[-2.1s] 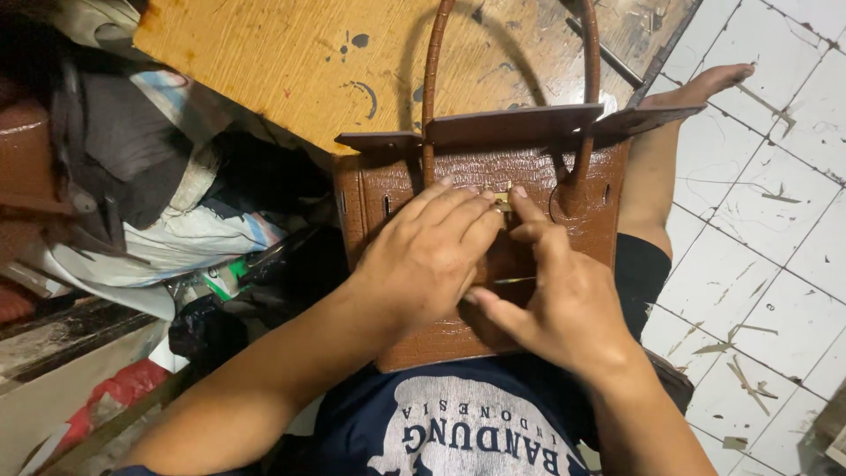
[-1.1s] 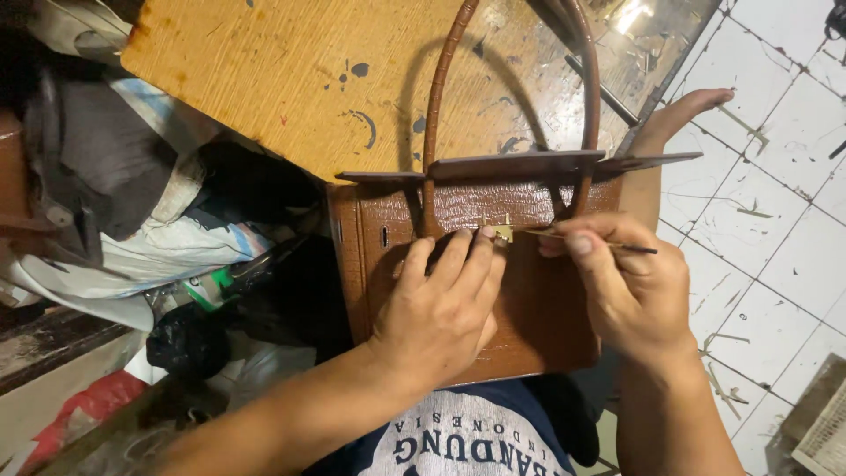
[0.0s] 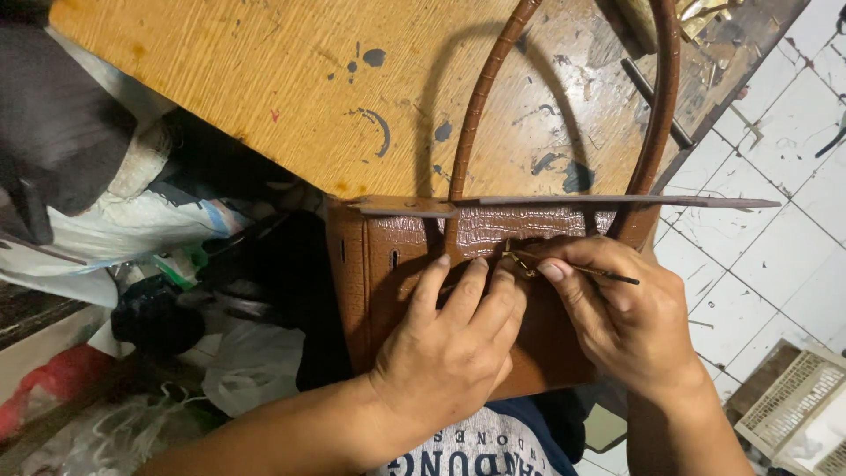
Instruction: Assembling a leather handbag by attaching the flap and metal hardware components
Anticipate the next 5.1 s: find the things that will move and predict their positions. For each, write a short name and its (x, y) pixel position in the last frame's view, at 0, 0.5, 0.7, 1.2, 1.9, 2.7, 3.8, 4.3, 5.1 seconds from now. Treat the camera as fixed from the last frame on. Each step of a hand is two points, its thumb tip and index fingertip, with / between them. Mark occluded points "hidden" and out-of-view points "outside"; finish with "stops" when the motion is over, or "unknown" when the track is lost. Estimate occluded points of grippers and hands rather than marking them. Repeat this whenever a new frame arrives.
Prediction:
brown leather handbag: (489, 294) (491, 293) (490, 294) (490, 296) (490, 297) (489, 303) (489, 309) stops
thin metal marking tool: (582, 268) (574, 265) (570, 266) (568, 265) (576, 266) (574, 271) (591, 279) stops
right hand: (551, 265)/(559, 261) (544, 268)/(552, 262) (540, 271)/(550, 262) (542, 268)/(547, 261) (551, 263)/(557, 263) (552, 266)/(556, 267) (563, 270)/(573, 269) (569, 269)/(581, 268) (569, 270)/(581, 269)

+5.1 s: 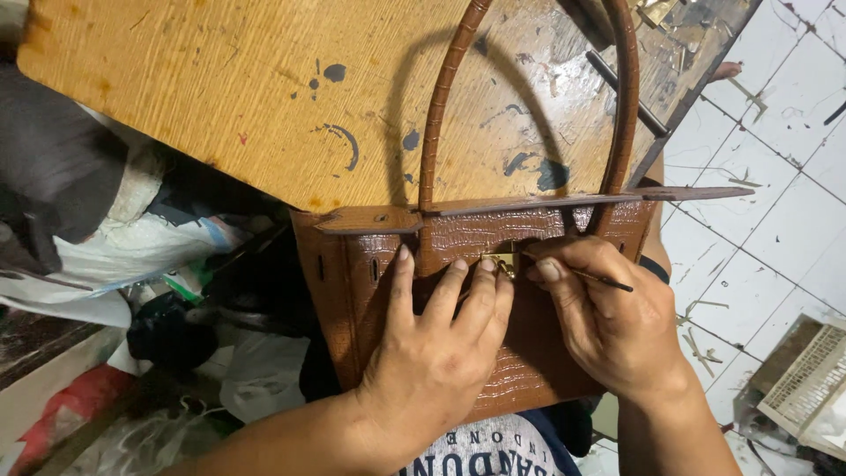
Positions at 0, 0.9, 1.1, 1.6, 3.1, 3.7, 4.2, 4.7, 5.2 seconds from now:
brown leather handbag: (471, 309) (469, 311) (471, 311) (473, 310) (472, 311) (490, 343) (494, 350) (487, 335) (491, 314)
gold metal turn-lock clasp: (498, 263) (499, 264) (498, 265) (495, 264) (496, 278) (548, 339) (480, 389) (470, 423) (472, 445)
thin metal marking tool: (578, 272) (572, 273) (567, 274) (553, 278) hidden hidden (495, 409) (476, 411) (478, 390)
left hand: (497, 333)/(503, 274) (496, 331)/(501, 273) (495, 330)/(499, 274) (495, 328)/(497, 281) (479, 337)/(490, 291) (415, 296)/(402, 279) (434, 299)/(437, 268) (427, 279)/(450, 233) (420, 277)/(436, 222)
right hand: (549, 265)/(560, 263) (545, 267)/(550, 261) (541, 269)/(546, 264) (530, 276)/(534, 270) (521, 289)/(506, 256) (564, 354)/(565, 334) (491, 384)/(484, 369) (495, 396)/(477, 386) (491, 413)/(477, 400)

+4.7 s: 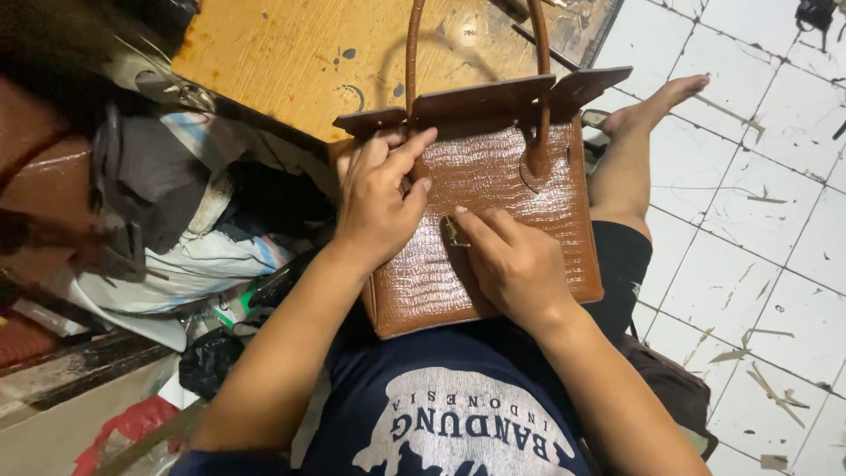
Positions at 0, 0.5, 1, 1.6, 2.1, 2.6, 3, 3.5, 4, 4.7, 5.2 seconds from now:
brown leather handbag: (473, 222) (479, 220) (479, 225) (471, 224) (459, 218) (472, 222) (487, 206) (496, 198) (515, 212) (540, 237) (644, 363)
gold metal turn-lock clasp: (453, 231) (455, 244) (453, 233) (451, 225) (455, 218) (461, 215) (307, 45) (275, 31) stops
left hand: (426, 185)/(432, 132) (423, 193)/(426, 141) (426, 192)/(431, 141) (425, 189)/(428, 135) (425, 211)/(427, 162) (466, 219)/(467, 218) (299, 50)/(300, 36) (314, 106)/(271, 79) (361, 281)/(351, 222) (346, 260)/(382, 215) (482, 302)/(513, 245)
right hand: (475, 235)/(458, 218) (471, 238)/(458, 222) (468, 237)/(463, 222) (471, 231)/(461, 215) (554, 207)/(555, 193) (598, 221)/(591, 208) (614, 229)/(581, 215) (619, 236)/(591, 216) (665, 255)/(647, 237) (699, 256)/(713, 226) unknown

